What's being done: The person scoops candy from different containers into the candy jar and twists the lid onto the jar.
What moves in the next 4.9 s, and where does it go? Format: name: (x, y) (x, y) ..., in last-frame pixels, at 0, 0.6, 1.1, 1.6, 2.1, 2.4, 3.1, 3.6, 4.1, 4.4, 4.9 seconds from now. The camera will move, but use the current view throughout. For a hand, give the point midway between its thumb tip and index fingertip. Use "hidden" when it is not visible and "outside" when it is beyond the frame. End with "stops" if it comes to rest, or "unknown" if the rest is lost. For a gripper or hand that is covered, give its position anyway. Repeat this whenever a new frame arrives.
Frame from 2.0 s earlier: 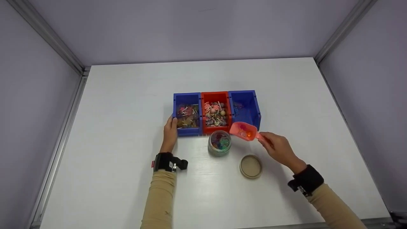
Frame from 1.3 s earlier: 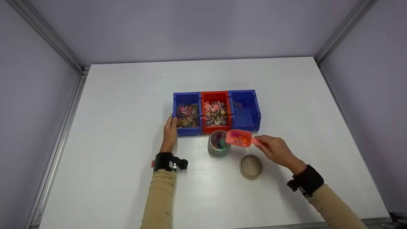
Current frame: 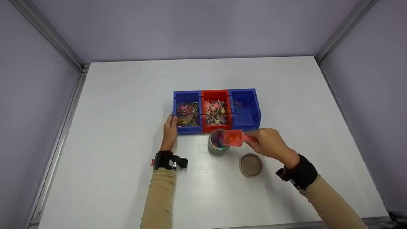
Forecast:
pink plastic scoop: (236, 138) (239, 135) (240, 138) (247, 130) (250, 123) (250, 120) (247, 118) (245, 117) (243, 115) (242, 112) (241, 109)
right hand: (246, 139) (248, 137) (250, 137) (258, 133) (259, 126) (259, 123) (254, 121) (252, 121) (248, 121) (247, 119) (244, 117)

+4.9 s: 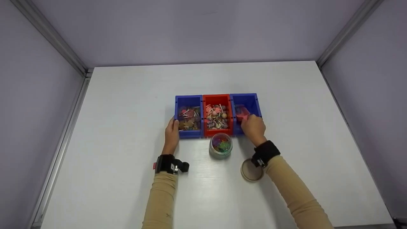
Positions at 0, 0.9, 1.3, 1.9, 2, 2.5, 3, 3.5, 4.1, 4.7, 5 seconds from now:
pink plastic scoop: (242, 113) (242, 111) (242, 111) (242, 111) (242, 111) (245, 112) (247, 114) (249, 113) (250, 117) (247, 128) (244, 136)
right hand: (246, 121) (242, 119) (242, 119) (243, 118) (243, 117) (248, 118) (250, 122) (253, 122) (257, 126) (256, 135) (256, 140)

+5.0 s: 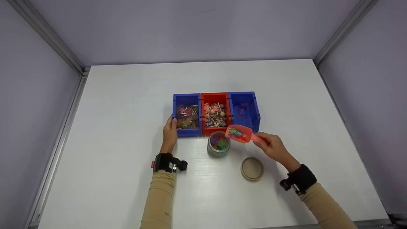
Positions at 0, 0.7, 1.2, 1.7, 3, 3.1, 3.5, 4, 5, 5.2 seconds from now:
pink plastic scoop: (242, 134) (240, 142) (238, 141) (232, 140) (236, 133) (234, 134) (232, 139) (233, 138) (231, 136) (236, 133)
right hand: (254, 138) (252, 144) (250, 142) (242, 140) (246, 134) (245, 135) (242, 140) (244, 139) (241, 138) (246, 135)

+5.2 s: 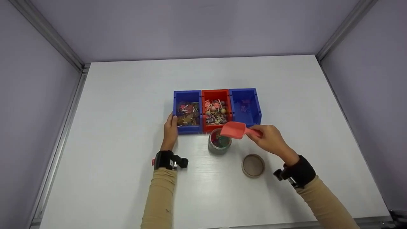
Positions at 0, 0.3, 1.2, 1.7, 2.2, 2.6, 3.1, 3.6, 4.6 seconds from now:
pink plastic scoop: (237, 130) (245, 124) (248, 116) (247, 118) (246, 115) (247, 112) (245, 109) stops
right hand: (247, 132) (255, 127) (257, 121) (254, 122) (250, 120) (249, 117) (247, 117) stops

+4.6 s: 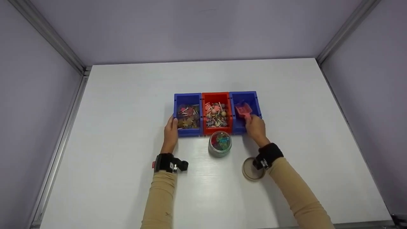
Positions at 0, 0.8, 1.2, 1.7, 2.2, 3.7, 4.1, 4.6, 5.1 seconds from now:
pink plastic scoop: (244, 111) (247, 114) (249, 115) (251, 123) (240, 137) (240, 143) (246, 141) (250, 140) (252, 132)
right hand: (247, 117) (251, 121) (254, 123) (258, 131) (251, 142) (250, 147) (257, 146) (260, 143) (262, 137)

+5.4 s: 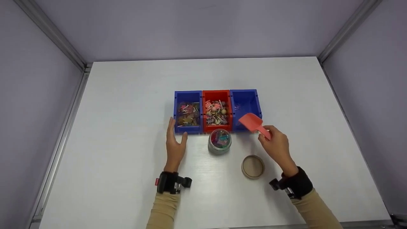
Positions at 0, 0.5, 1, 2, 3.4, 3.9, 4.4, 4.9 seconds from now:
round beige jar lid: (253, 167) (253, 167) (253, 167) (253, 167) (248, 166) (245, 166) (245, 161) (247, 152)
left hand: (182, 125) (203, 135) (217, 138) stops
right hand: (262, 131) (257, 125) (255, 124) (257, 132) (249, 166) (245, 164) (243, 160) (242, 150)

